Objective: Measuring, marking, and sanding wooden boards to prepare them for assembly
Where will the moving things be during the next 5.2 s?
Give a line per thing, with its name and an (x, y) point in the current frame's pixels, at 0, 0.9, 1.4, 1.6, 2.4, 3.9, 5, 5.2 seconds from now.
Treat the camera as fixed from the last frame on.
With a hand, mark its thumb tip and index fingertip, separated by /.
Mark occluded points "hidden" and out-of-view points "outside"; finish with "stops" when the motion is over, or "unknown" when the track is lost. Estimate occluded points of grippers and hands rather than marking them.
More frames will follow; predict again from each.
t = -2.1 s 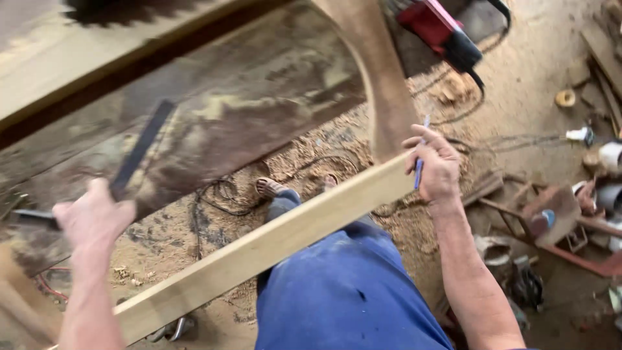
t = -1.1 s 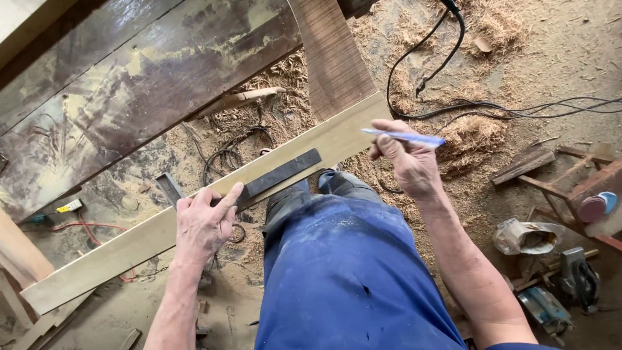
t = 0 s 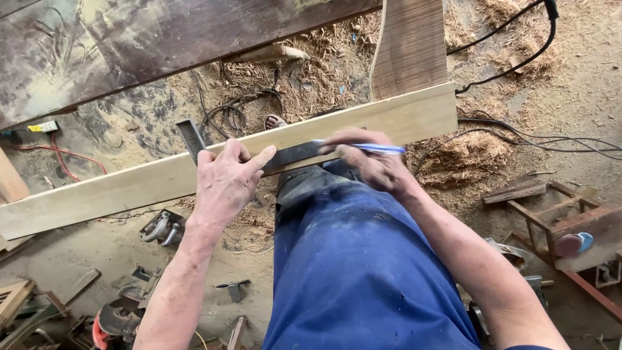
metal try square: (262, 163) (284, 160) (283, 159) (284, 158) (283, 160) (282, 159) (162, 216) (7, 255)
blue and white pen: (362, 147) (369, 146) (420, 137) (437, 137) (373, 169) (362, 169) (386, 177) (263, 188)
left hand: (261, 171)/(273, 151) (287, 168)/(293, 143) (301, 156)/(318, 141) (302, 155)/(320, 140) (302, 155)/(319, 139) (302, 156)/(319, 139) (184, 213)/(188, 193) (31, 237)/(37, 224)
right hand: (337, 148)/(322, 144) (360, 140)/(354, 136) (398, 123)/(394, 106) (424, 128)/(419, 105) (346, 164)/(345, 159) (343, 161)/(340, 162) (372, 157)/(371, 152) (249, 179)/(240, 167)

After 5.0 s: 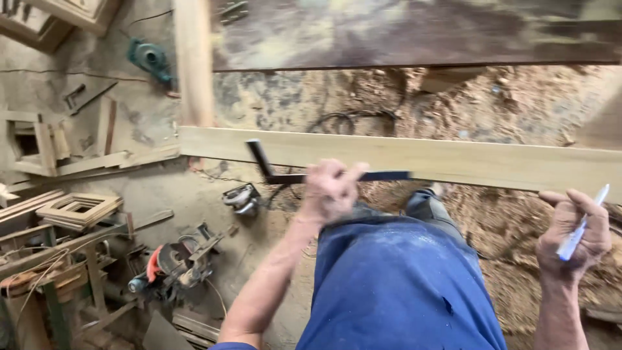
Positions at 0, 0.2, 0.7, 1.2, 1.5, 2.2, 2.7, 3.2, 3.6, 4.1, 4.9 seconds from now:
metal try square: (330, 178) (196, 162) (156, 139) (158, 140) (157, 141) (160, 142) (160, 143) (147, 143) stops
blue and white pen: (583, 224) (438, 187) (202, 148) (208, 145) (210, 147) (212, 150) (213, 151) (172, 142) (176, 143) (178, 140) (155, 143)
left hand: (346, 183)/(366, 166) (214, 156)/(225, 147) (180, 143)/(184, 135) (165, 143)/(170, 132) (171, 144)/(170, 131) (175, 146)/(170, 134) stops
right hand: (570, 199)/(571, 193) (423, 174)/(422, 160) (192, 148)/(192, 149) (198, 142)/(201, 147) (201, 142)/(203, 147) (203, 146)/(203, 151) (204, 147)/(205, 150) (159, 140)/(162, 133) (162, 140)/(165, 133) (164, 137)/(169, 126) (141, 138)/(141, 124)

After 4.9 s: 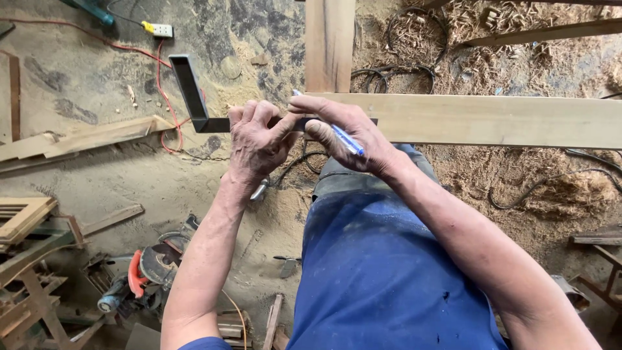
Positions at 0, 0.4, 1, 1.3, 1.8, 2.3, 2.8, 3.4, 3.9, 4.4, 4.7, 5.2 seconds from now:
metal try square: (278, 125) (278, 125) (277, 124) (277, 124) (278, 124) (279, 124) (279, 124) (297, 117) outside outside outside (352, 81)
blue and white pen: (332, 127) (334, 125) (407, 147) (412, 156) (414, 155) (405, 155) (404, 156) (536, 207) (583, 157) outside outside (476, 127)
left hand: (296, 127)/(302, 113) (297, 127)/(302, 111) (303, 129)/(303, 111) (302, 132)/(304, 112) (302, 132)/(303, 112) (302, 133)/(304, 114) (302, 134)/(305, 114) (310, 120)/(315, 91) outside outside outside (366, 92)/(363, 94)
right hand: (311, 120)/(292, 93) (313, 121)/(296, 95) (387, 135)/(385, 123) (390, 142)/(392, 131) (393, 140)/(394, 133) (387, 142)/(387, 135) (385, 144)/(385, 137) (529, 187)/(528, 173) (555, 145)/(566, 127) outside (620, 83)/(618, 68) (443, 131)/(448, 119)

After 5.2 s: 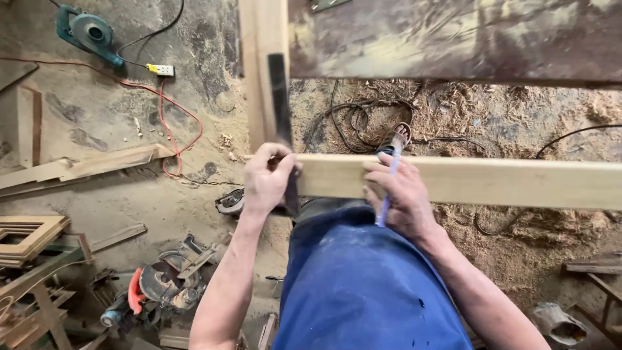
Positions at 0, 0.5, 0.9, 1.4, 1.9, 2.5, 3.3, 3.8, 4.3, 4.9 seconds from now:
metal try square: (285, 146) (255, 187) (245, 240) (289, 192) (298, 200) (299, 200) (299, 201) (298, 197) (577, 184) outside
blue and white pen: (389, 187) (345, 198) (293, 187) (343, 206) (334, 212) (327, 213) (316, 227) (385, 266) outside outside
left hand: (298, 154)/(294, 156) (260, 200)/(262, 194) (272, 184)/(280, 156) (276, 142)/(283, 128) (285, 155)/(292, 142) (287, 156)/(294, 143) (287, 154)/(294, 143) (280, 149)/(284, 135) (585, 116)/(590, 107) outside
right hand: (363, 188)/(365, 179) (316, 203)/(314, 186) (273, 195)/(275, 202) (322, 200)/(320, 191) (319, 206)/(321, 189) (314, 204)/(315, 190) (308, 213)/(308, 203) (367, 238)/(363, 223) outside outside

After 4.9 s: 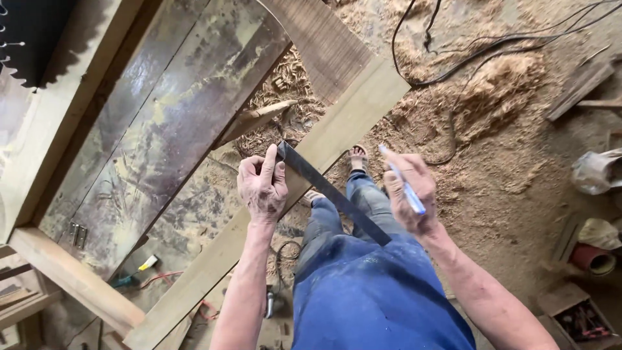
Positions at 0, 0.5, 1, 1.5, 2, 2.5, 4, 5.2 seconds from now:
metal try square: (323, 187) (322, 183) (320, 182) (323, 181) (323, 181) (322, 181) (323, 182) (111, 157)
blue and white pen: (402, 181) (363, 192) (349, 189) (350, 186) (350, 186) (348, 188) (369, 208) (314, 246)
brass hinge: (78, 235) (78, 235) (78, 235) (78, 235) (78, 235) (78, 235) (78, 235) (98, 231)
left hand: (281, 163)/(275, 147) (282, 163)/(276, 147) (282, 163)/(276, 148) (282, 163)/(276, 148) (282, 164)/(276, 148) (283, 163)/(277, 148) (279, 164)/(274, 149) (107, 233)/(98, 233)
right hand: (386, 171)/(385, 152) (345, 185)/(342, 172) (334, 182)/(329, 172) (332, 179)/(329, 171) (332, 180)/(330, 172) (331, 182)/(329, 174) (352, 199)/(346, 195) (302, 237)/(297, 227)

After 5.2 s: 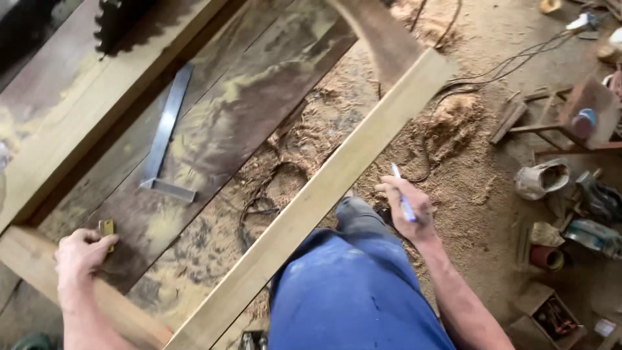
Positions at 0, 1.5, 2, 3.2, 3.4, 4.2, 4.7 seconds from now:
metal try square: (163, 138) (163, 138) (163, 132) (388, 183) (393, 184) (382, 186) (385, 187)
blue and white pen: (402, 193) (389, 145) (426, 156) (472, 145) (481, 142) (477, 146) (480, 149)
brass hinge: (107, 234) hidden (451, 129) (461, 145) (456, 150) (450, 149) (451, 154)
left hand: (117, 237)/(102, 239) (407, 144)/(404, 140) (170, 159)/(155, 146) (356, 212)/(369, 188) (362, 215)/(374, 190) (349, 220)/(360, 193) (355, 214)/(361, 190)
right hand: (390, 187)/(382, 180) (383, 156)/(383, 148) (406, 162)/(412, 152) (454, 154)/(467, 135) (455, 155)/(469, 135) (454, 160)/(464, 141) (457, 162)/(468, 140)

